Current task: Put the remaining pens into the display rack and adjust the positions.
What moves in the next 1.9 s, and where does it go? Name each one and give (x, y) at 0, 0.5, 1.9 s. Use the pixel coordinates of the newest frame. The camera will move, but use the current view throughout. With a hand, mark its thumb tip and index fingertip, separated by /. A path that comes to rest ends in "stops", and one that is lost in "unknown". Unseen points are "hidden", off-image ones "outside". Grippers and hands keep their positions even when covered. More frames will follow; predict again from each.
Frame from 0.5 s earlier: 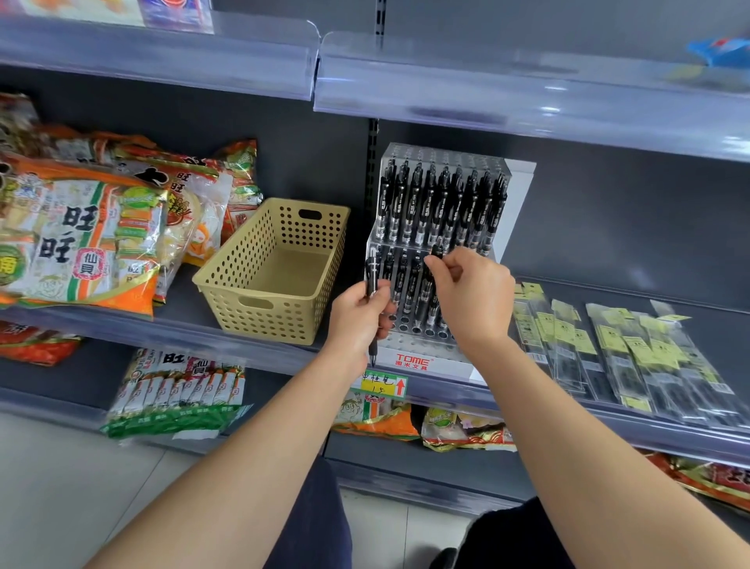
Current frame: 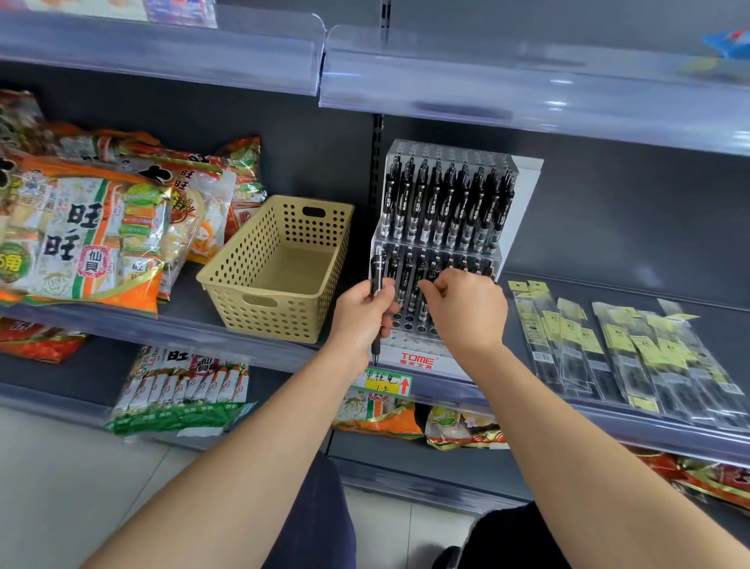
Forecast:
black gel pen: (376, 307) (395, 317) (416, 295)
left hand: (390, 288)/(399, 285) (401, 300)/(406, 285) (357, 312)/(363, 299)
right hand: (426, 275)/(441, 300) (406, 266)/(409, 268) (422, 260)/(429, 279)

